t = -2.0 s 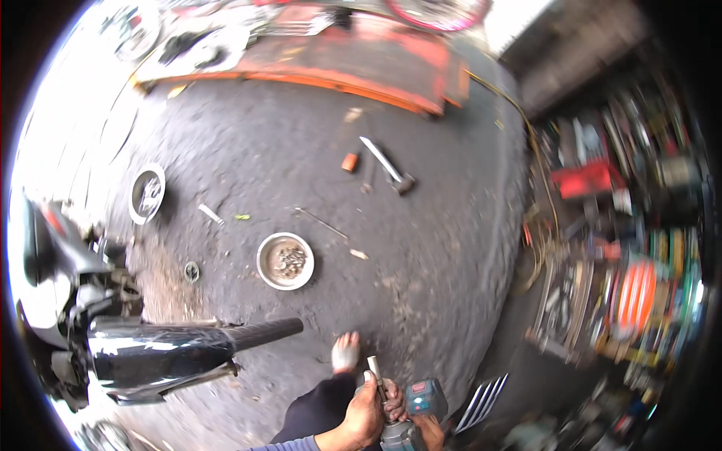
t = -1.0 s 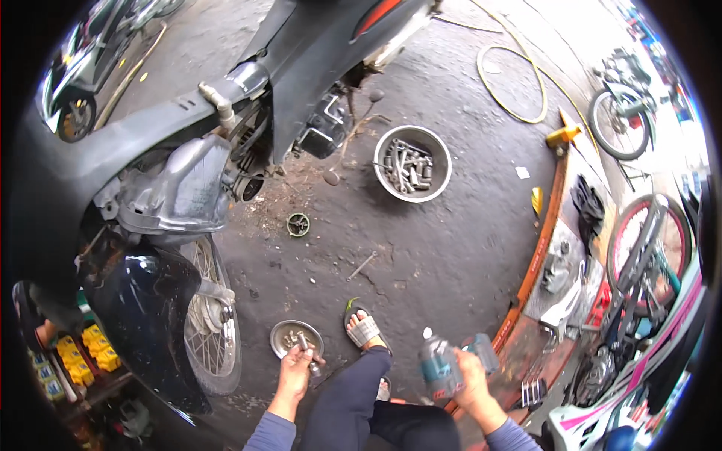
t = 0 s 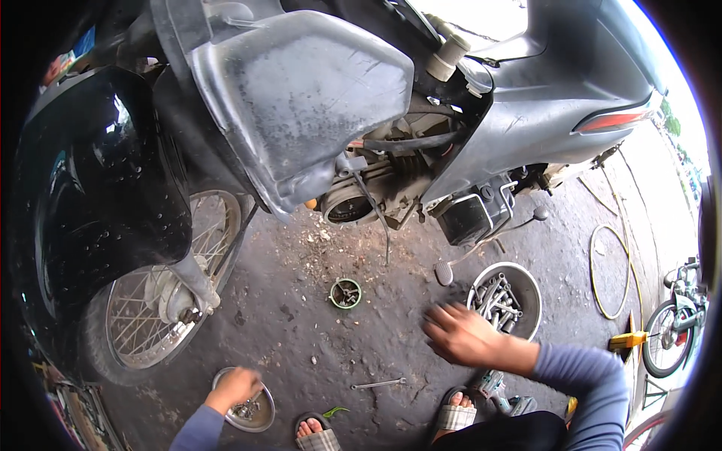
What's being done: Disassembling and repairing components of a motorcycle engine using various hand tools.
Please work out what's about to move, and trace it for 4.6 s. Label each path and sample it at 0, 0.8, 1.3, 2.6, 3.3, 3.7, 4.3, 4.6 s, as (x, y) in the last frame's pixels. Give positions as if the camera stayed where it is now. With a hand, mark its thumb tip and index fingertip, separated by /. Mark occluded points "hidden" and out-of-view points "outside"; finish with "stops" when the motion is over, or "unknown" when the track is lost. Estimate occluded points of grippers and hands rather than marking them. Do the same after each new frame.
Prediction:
small round green-rimmed part: (345, 293) (345, 293) (345, 293) (345, 293) (346, 292) (437, 316) outside outside
left hand: (265, 383)/(261, 380) (320, 178)/(323, 177) (373, 327)/(372, 332) (218, 403)/(217, 401) (344, 311)/(336, 274) (422, 333)/(439, 292) (484, 379)/(481, 362) (484, 376)/(474, 368)
right hand: (437, 342)/(434, 328) (378, 297)/(372, 275) (457, 380)/(462, 355) (321, 425)/(326, 416) (461, 382)/(472, 375) (450, 318)/(440, 315) outside outside

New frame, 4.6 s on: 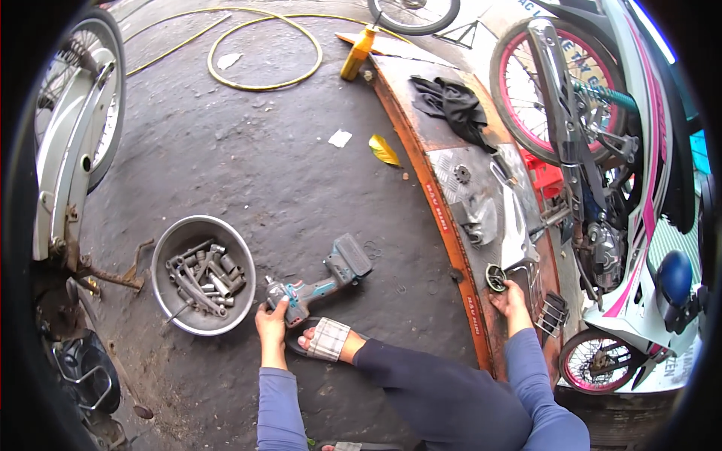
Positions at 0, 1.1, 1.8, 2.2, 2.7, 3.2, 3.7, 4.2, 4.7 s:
teal cordless impact wrench: (316, 286) (278, 349) (290, 339) (303, 297) (289, 281) (295, 280) (284, 343) (287, 342) (290, 349)
left hand: (286, 298)/(279, 298) (259, 420)/(253, 417) (165, 439)/(163, 442) (254, 366)/(252, 369) outside outside outside outside outside
right hand: (507, 279)/(499, 278) (296, 364)/(285, 356) (299, 341)/(286, 327) (313, 301)/(300, 285) (302, 289)/(292, 273) (313, 290)/(293, 275) (302, 347)/(277, 342) (304, 350)/(280, 340) (306, 358)/(283, 350)

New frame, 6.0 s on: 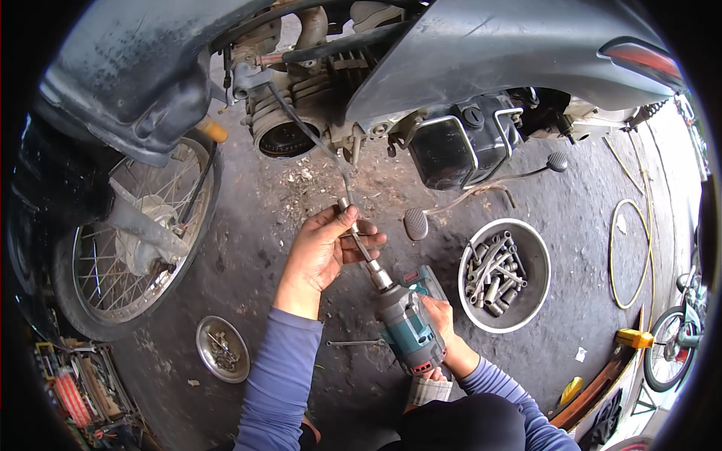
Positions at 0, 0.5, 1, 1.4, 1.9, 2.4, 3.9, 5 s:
teal cordless impact wrench: (411, 325) (396, 284) (389, 287) (385, 284) (385, 283) (380, 283) (387, 283) (388, 284)
long steel socket: (344, 209) (364, 166) (359, 160) (359, 157) (357, 160) (359, 160) (355, 161) (354, 165)
steel extension bit with adapter: (370, 262) (375, 215) (369, 211) stops
left hand: (349, 207)/(357, 214) (365, 186)/(379, 181) (363, 179)/(373, 176) (354, 169)/(381, 170) (354, 168)/(375, 184) (358, 170)/(376, 182) (356, 167)/(378, 175) (352, 172)/(374, 168)
right hand: (405, 324)/(406, 296) (399, 277)/(404, 252) (374, 297)/(389, 258) (385, 282)/(394, 253) (381, 283)/(392, 255) (381, 277)/(385, 253) (380, 280)/(389, 258) (384, 284)/(394, 267)

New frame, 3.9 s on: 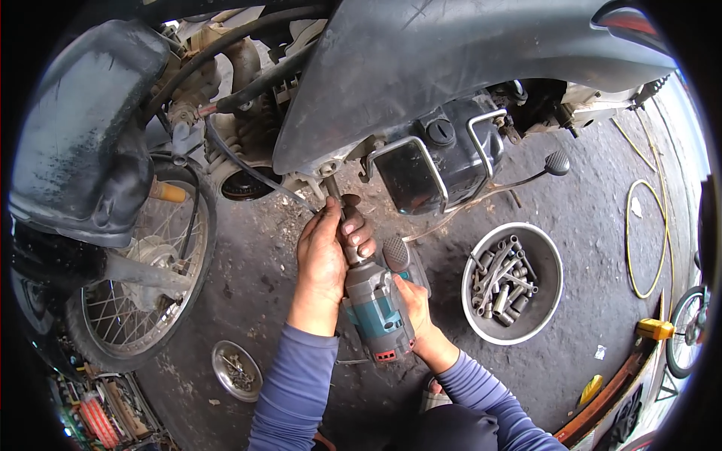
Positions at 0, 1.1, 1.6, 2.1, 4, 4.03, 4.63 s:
teal cordless impact wrench: (381, 307) (383, 307) (383, 306) (401, 364) (412, 365) (415, 362) (443, 393)
long steel socket: (332, 187) (334, 189) (334, 188) (348, 276) (372, 303) (372, 303) hidden
steel extension bit with adapter: (349, 242) (352, 242) (352, 240) (361, 329) (367, 338) (371, 335) (398, 372)
left hand: (329, 196)/(356, 200) (327, 201)/(353, 192) (326, 192)/(337, 180) (338, 260)/(351, 264) (239, 365)/(238, 361) (234, 361)/(232, 356) (372, 295)/(372, 294)
right hand: (375, 304)/(382, 281) (379, 308)/(388, 289) (383, 308)/(389, 277) (406, 364)/(400, 341) (408, 379)/(396, 352) (413, 378)/(404, 350) (445, 413)/(431, 384)

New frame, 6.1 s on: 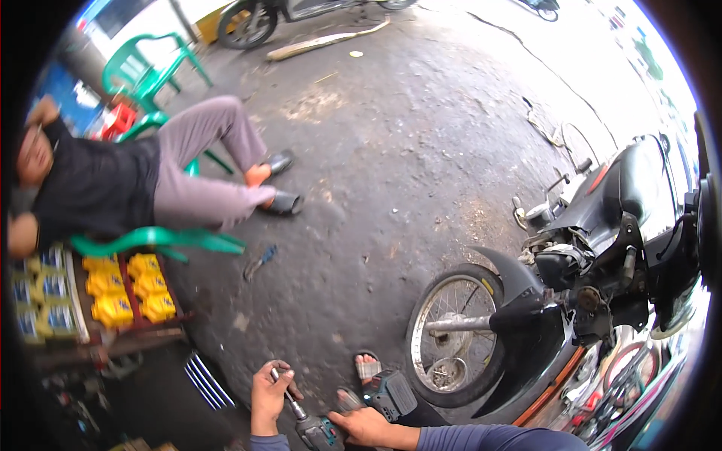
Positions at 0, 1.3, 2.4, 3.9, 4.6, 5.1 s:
teal cordless impact wrench: (344, 422) (470, 204) (498, 211) (503, 213) stops
long steel socket: (275, 375) (513, 227) (522, 247) stops
steel extension bit with adapter: (293, 405) (501, 215) (515, 239) stops
left hand: (293, 372)/(289, 367) (510, 224)/(503, 230) (517, 239)/(518, 249) (503, 210)/(513, 229) stops
right hand: (350, 436)/(332, 417) (462, 199)/(473, 211) (490, 216)/(489, 219) (495, 220)/(497, 223) stops

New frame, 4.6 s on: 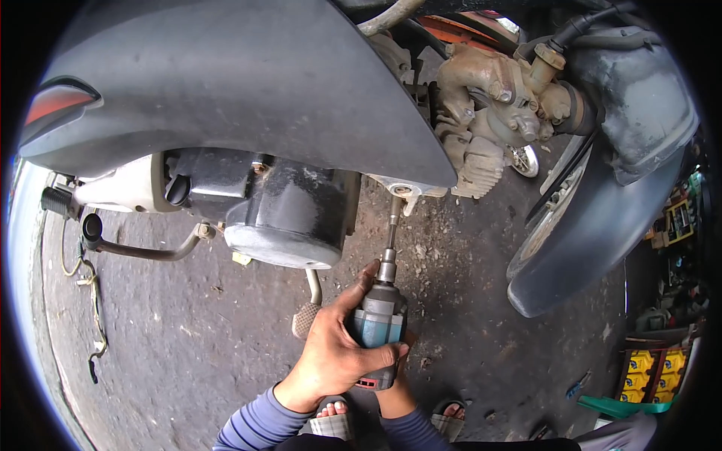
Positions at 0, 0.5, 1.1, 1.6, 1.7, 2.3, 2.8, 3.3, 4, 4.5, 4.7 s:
teal cordless impact wrench: (379, 329) (378, 329) (376, 330) (375, 330) (378, 329) (380, 331) (407, 358) (423, 369) (427, 370) (405, 374) (406, 379)
long steel socket: (396, 211) (396, 211) (394, 211) (393, 211) (394, 211) (395, 212) (369, 277) (373, 317) (371, 316) (399, 308) (402, 318)
steel extension bit with adapter: (389, 254) (389, 254) (387, 255) (386, 254) (387, 255) (390, 257) (380, 319) (381, 343) stops
left hand: (410, 350)/(381, 269) (404, 348)/(373, 267) (404, 347)/(374, 268) (402, 347)/(372, 268) (405, 349)/(377, 271) (406, 356)/(375, 276) (375, 305)/(370, 282) (350, 314)/(349, 310) (370, 303)/(369, 306) (379, 354)/(377, 349) (387, 358)/(381, 349)

